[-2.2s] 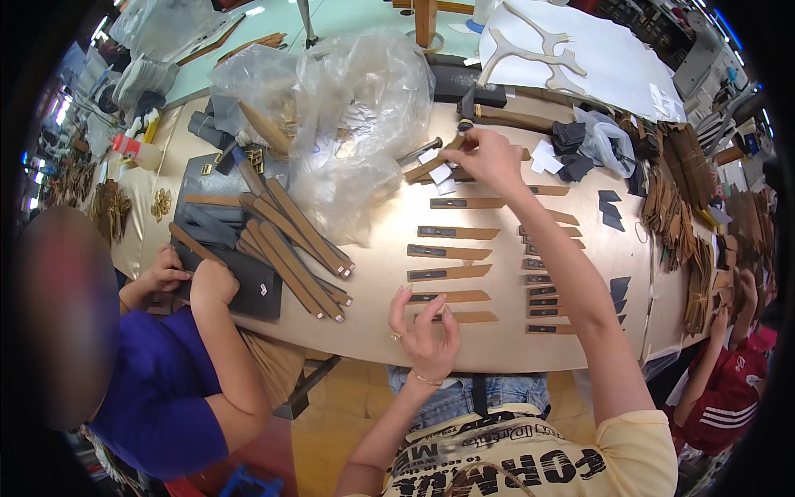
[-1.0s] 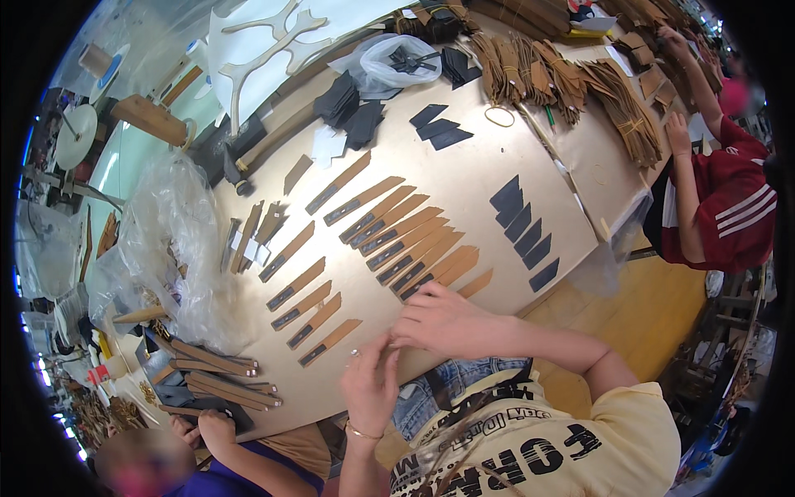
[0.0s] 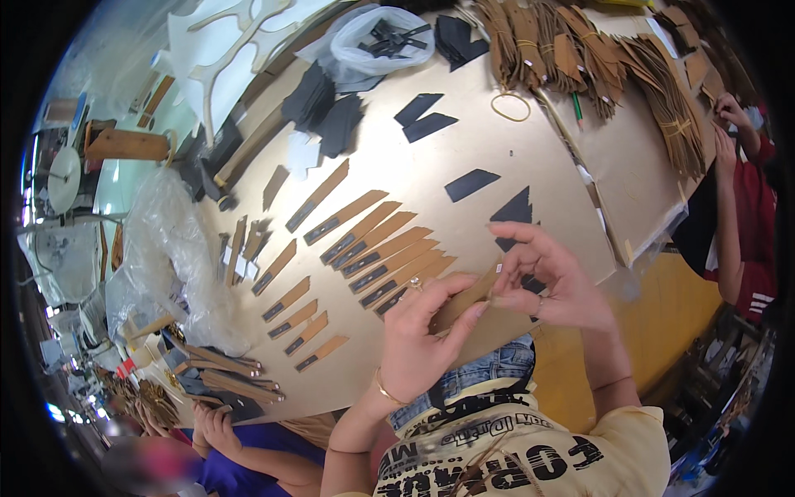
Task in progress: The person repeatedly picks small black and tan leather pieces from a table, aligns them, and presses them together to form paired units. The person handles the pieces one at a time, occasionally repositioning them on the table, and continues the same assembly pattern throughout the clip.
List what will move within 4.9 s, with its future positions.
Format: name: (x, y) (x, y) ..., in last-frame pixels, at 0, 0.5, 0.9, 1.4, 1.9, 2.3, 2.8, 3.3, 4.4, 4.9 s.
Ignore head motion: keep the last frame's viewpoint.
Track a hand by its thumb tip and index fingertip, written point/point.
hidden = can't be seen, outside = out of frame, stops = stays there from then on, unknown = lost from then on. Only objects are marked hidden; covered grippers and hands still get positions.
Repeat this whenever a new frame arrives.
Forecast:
tan leather strip with angled tip: (465, 299) (480, 312) (442, 312) (452, 304) (444, 298) (482, 285) (483, 232) (487, 222) stops
black slanted leather patch: (512, 205) (512, 205) (486, 195) (486, 194) (485, 197) (496, 204) stops
left hand: (479, 309)/(469, 281) (493, 323)/(485, 300) (457, 323)/(447, 300) (468, 315)/(458, 292) (455, 313)/(445, 286) (489, 298)/(489, 269) (460, 252)/(465, 239) (460, 244)/(474, 225) (458, 254)/(474, 225) (458, 255)/(478, 223)
right hand: (503, 294)/(493, 228) (514, 277)/(512, 243) (482, 249)/(488, 207) (501, 260)/(510, 216) (481, 220)/(486, 176) (537, 256)/(513, 222) (520, 211)/(520, 196) (523, 203)/(524, 189) (520, 202)/(522, 182) (522, 210)/(525, 183)

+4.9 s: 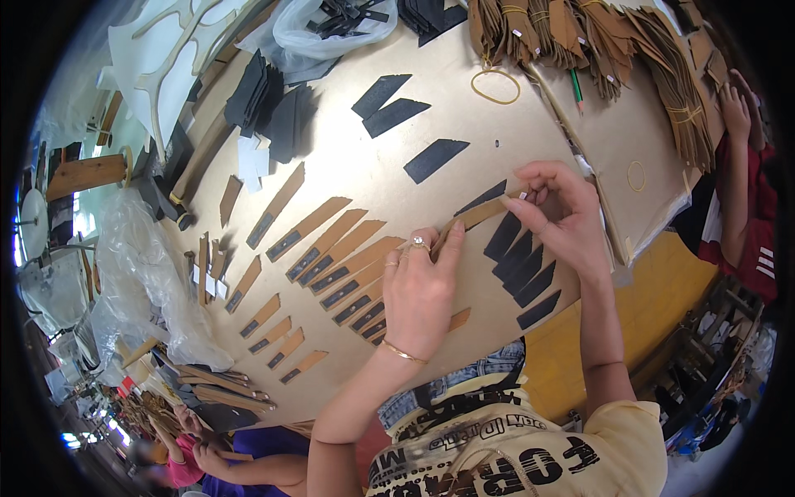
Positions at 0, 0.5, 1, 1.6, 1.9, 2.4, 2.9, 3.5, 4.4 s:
tan leather strip with angled tip: (470, 220) (472, 214) (473, 213) (474, 205) (475, 201) (480, 197) (490, 183) (502, 173) (500, 169)
black slanted leather patch: (481, 200) (479, 200) (480, 201) (480, 197) (480, 201) (484, 199) hidden hidden (501, 174)
left hand: (438, 259)/(459, 223) (438, 257)/(454, 223) (440, 257)/(455, 223) (446, 235)/(447, 211) (457, 233)/(458, 214) (463, 229)/(464, 209) (462, 231)/(463, 211) (466, 213)/(469, 192) (173, 266)/(171, 271)
right hand: (510, 209)/(514, 178) (513, 195)/(522, 161) (517, 196)/(521, 168) (475, 250)/(464, 218) (483, 212)/(486, 194) (492, 200)/(491, 185) (492, 191)/(492, 176) (504, 188)/(497, 175) (511, 170)/(508, 155)

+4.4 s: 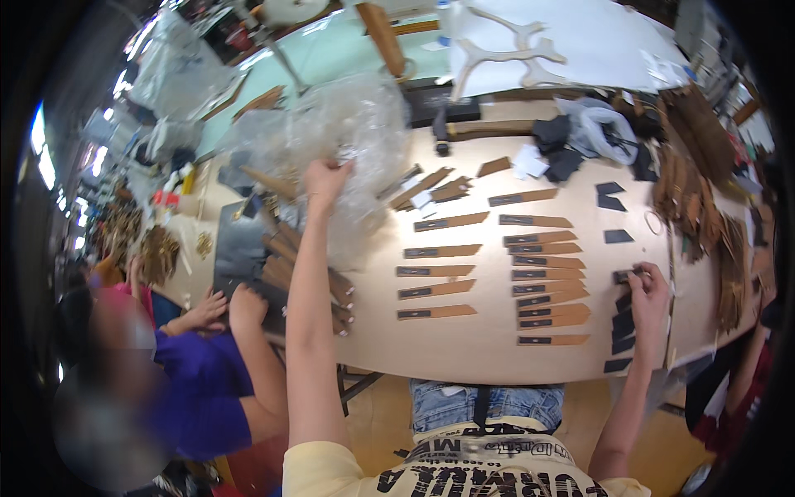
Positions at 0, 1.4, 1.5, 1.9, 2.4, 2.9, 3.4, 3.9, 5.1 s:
tan leather strip with angled tip: (624, 276) (614, 277) (614, 277) (616, 278) (615, 276) (613, 278) (547, 227) (425, 188) (425, 188)
small white paper slip: hidden (603, 289) (603, 289) (603, 288) (607, 292) (611, 282) (543, 239) (420, 198) (420, 198)
left hand: (348, 165)/(336, 168) (602, 274)/(595, 264) (602, 274)/(596, 264) (605, 275)/(599, 266) (608, 269)/(600, 266) (553, 294)/(557, 283) (502, 421)/(520, 427) (422, 475)/(420, 486) (532, 342)/(540, 319)
right hand: (633, 276)/(635, 267) (622, 281)/(624, 272) (623, 281)/(624, 272) (625, 276)/(626, 270) (610, 302)/(614, 284) (621, 280)/(630, 268) (562, 230)/(572, 230) (492, 170)/(503, 154) (539, 342)/(541, 330)

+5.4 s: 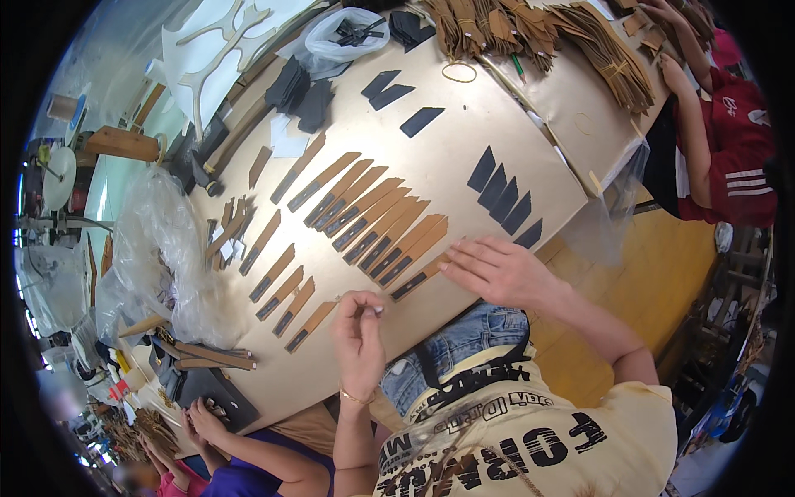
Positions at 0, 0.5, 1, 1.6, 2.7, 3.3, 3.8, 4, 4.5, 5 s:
tan leather strip with angled tip: (422, 276) (435, 257) (412, 192) (432, 176) (430, 170) (433, 168) (431, 169) (436, 158) (435, 154) (435, 161)
black slanted leather patch: (421, 121) (421, 121) (438, 154) (436, 151) (436, 151) (434, 155) (433, 156) (436, 146) (439, 150) (439, 157)
small white paper slip: (376, 309) (405, 266) (392, 224) (400, 206) (402, 199) (414, 200) (415, 190) (416, 185) (418, 173) (426, 177)
left hand: (377, 305)/(379, 297) (441, 275)/(435, 262) (421, 212)/(428, 215) (421, 196)/(421, 186) (414, 205)/(425, 178) (420, 218)/(422, 180) (418, 206)/(424, 181) (420, 181)/(424, 170) (419, 162)/(422, 153) (427, 174)/(430, 170)
right hand: (468, 277)/(446, 261) (465, 260)/(437, 239) (456, 187)/(446, 153) (460, 163)/(461, 147) (451, 156)/(453, 142) (453, 150)/(455, 138) (463, 166)/(450, 143) (451, 197)/(429, 160) (446, 153)/(445, 148) (447, 152)/(446, 152)

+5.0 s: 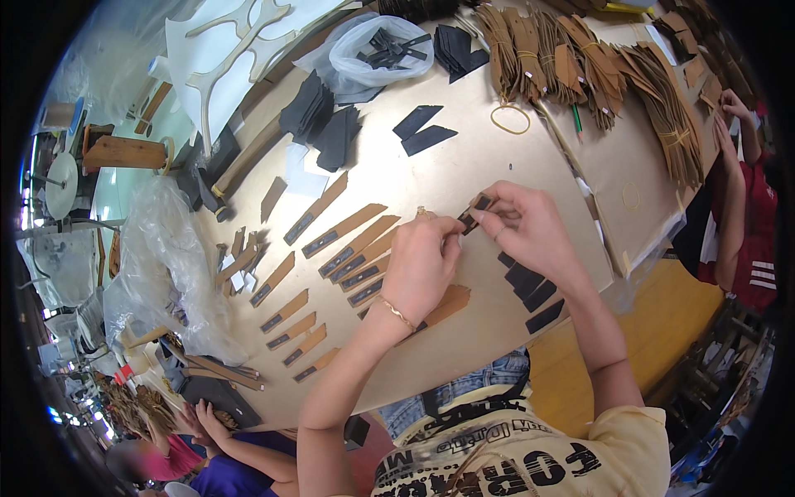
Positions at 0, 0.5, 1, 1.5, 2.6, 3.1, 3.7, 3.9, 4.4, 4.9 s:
tan leather strip with angled tip: (467, 220) (466, 219) (464, 217) (470, 215) (466, 220) (466, 217) (481, 206) (447, 217) (234, 262) (233, 264)
black slanted leather patch: (472, 219) (470, 221) (471, 214) (473, 207) hidden hidden hidden (437, 236) hidden hidden
small white paper slip: (455, 242) (462, 241) (465, 233) hidden (453, 219) (453, 218) hidden hidden hidden hidden
left hand: (457, 233)/(460, 227) (458, 236)/(446, 195) (454, 217)/(442, 182) (429, 228)/(435, 215) (489, 249)/(487, 211) (491, 251)/(488, 211) (481, 214)/(464, 178) (437, 241)/(435, 222) (206, 252)/(197, 249) (209, 280)/(208, 280)
right hand: (482, 212)/(480, 210) (481, 210)/(480, 209) (478, 217)/(474, 201) (478, 258)/(459, 217) (497, 195)/(508, 191) (499, 187)/(509, 183) (504, 200)/(512, 190) (477, 230)/(487, 216) (408, 271)/(405, 255) (411, 309)/(408, 300)

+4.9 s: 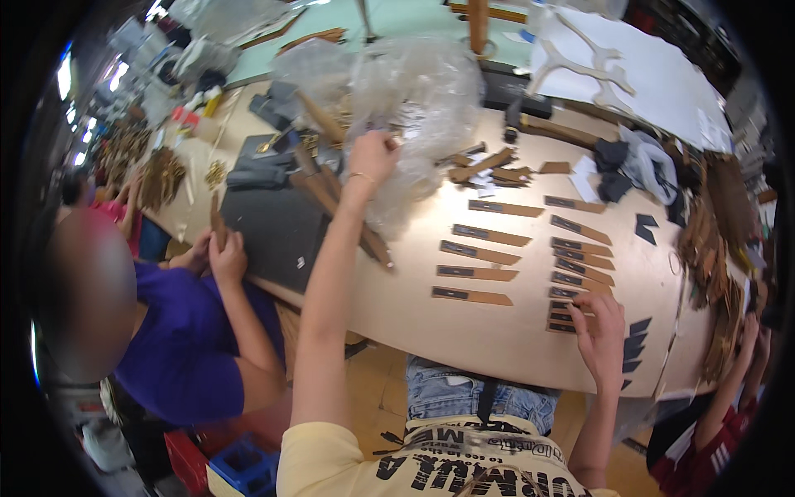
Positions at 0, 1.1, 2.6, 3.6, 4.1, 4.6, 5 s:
small white paper slip: hidden (463, 305) (411, 292) (429, 306) (426, 310) (425, 306) (431, 297)
long tan strap with black edging: hidden hidden (381, 308) (432, 276) (406, 328) (390, 314) (410, 305)
left hand: (400, 149)/(393, 148) (468, 299)/(466, 283) (421, 312)/(429, 294) (448, 313)/(450, 304) (446, 346)/(439, 316) (440, 337)/(437, 318) (443, 327)/(447, 307)
right hand: (576, 313)/(581, 306) (528, 319)/(530, 313) (449, 327)/(445, 304) (471, 313)/(463, 307) (454, 353)/(461, 308) (447, 354)/(456, 312) (464, 336)/(470, 309)

